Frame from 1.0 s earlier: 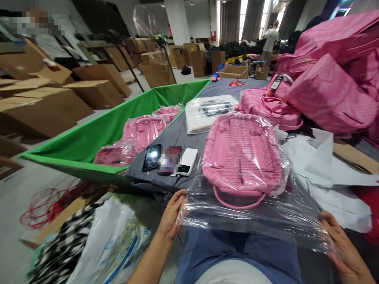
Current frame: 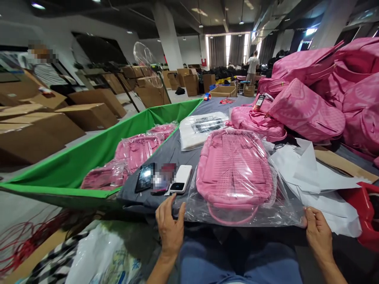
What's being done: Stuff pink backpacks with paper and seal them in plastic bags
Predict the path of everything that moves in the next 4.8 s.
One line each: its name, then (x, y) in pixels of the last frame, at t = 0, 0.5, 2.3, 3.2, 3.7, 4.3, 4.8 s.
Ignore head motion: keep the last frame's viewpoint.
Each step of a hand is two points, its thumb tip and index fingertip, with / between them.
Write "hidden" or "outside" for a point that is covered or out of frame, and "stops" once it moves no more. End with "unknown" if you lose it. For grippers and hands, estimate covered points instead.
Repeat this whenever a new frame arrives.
left hand: (186, 204)/(184, 198) (229, 210)/(224, 212) (223, 198)/(220, 200) (226, 195)/(221, 205) (228, 196)/(223, 206) (214, 195)/(213, 199) (214, 194)/(214, 198)
right hand: (306, 206)/(302, 209) (309, 209)/(307, 212) outside (247, 201)/(253, 199) (251, 208)/(256, 200) (293, 198)/(299, 201) unknown

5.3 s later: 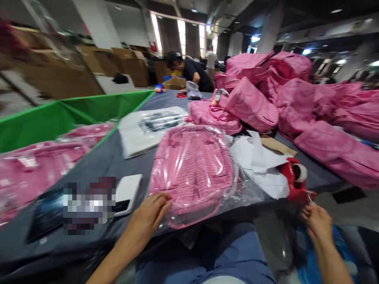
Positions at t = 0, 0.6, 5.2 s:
pink backpack: (192, 170) (202, 165) (57, 123)
clear plastic bag: (195, 176) (205, 172) (61, 123)
pink backpack: (252, 105) (252, 105) (201, 182)
left hand: (173, 204)/(173, 204) (172, 200)/(173, 205) (162, 192)/(152, 182)
right hand: (308, 193)/(314, 206) (176, 208)/(185, 204) (233, 160)/(236, 165)

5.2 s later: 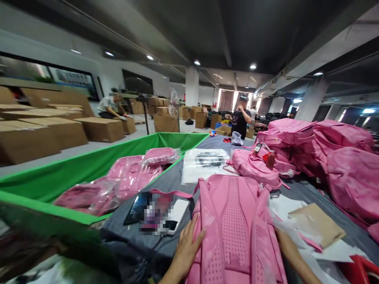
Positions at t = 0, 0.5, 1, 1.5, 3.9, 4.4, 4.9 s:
pink backpack: (235, 233) (235, 220) (233, 213) (234, 222) (240, 196) (234, 212) (227, 232)
left hand: (201, 228)/(195, 214) (208, 174)/(203, 171) (213, 169)/(206, 173) (223, 170)/(219, 172) unknown
right hand: (270, 220)/(273, 229) (233, 246)/(231, 252) (210, 180)/(207, 180) (230, 263)/(228, 261) (236, 191)/(242, 184) unknown

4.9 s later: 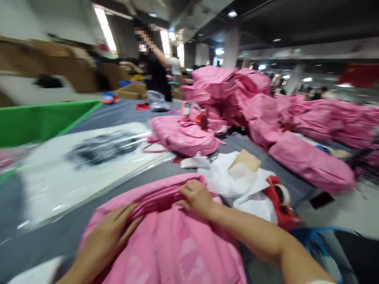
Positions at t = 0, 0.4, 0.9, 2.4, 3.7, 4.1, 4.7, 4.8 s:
pink backpack: (163, 241) (173, 236) (171, 220) (168, 216) (165, 213) (164, 227) (163, 216) (164, 213)
right hand: (175, 201)/(178, 194) (174, 176)/(177, 171) (178, 168)/(172, 164) (137, 183)/(134, 183) (130, 196)/(115, 191) (156, 223)/(151, 212) (154, 252)/(153, 252) (164, 269)/(161, 269)

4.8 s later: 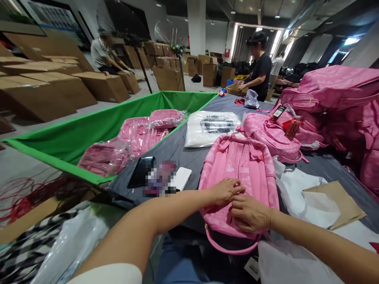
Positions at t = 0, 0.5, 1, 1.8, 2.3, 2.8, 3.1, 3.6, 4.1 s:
pink backpack: (239, 188) (237, 189) (231, 214) (236, 204) (235, 195) (232, 179) (234, 179) (234, 179) (233, 189)
clear plastic bag: hidden hidden hidden hidden hidden (214, 131) (214, 133) (216, 133) (217, 143)
left hand: (239, 202)/(243, 195) (233, 193)/(237, 180) (236, 242)/(233, 205) (174, 171)/(176, 162) (239, 176)/(239, 168) (237, 179)/(239, 164) (236, 179)/(239, 164) (240, 179)/(238, 169) (230, 164)/(228, 171)
right hand: (232, 222)/(230, 220) (226, 224)/(225, 222) (228, 186)/(224, 175) (229, 186)/(224, 177) (238, 174)/(234, 175) (221, 140)/(221, 139) (222, 142)/(224, 141) (231, 127)/(233, 129) (231, 172)/(234, 172)

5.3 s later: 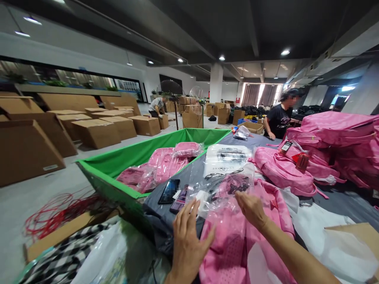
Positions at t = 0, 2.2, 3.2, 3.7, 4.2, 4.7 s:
pink backpack: (249, 233) (246, 215) (246, 243) (247, 226) (249, 210) (249, 203)
clear plastic bag: (225, 193) (246, 173) (245, 234) (246, 224) (248, 213) (237, 219)
white tissue paper sheet: (261, 267) (261, 267) (261, 267) (271, 253) (279, 242) outside
left hand: (205, 220)/(201, 204) (229, 183)/(229, 185) (188, 252)/(185, 235) unknown

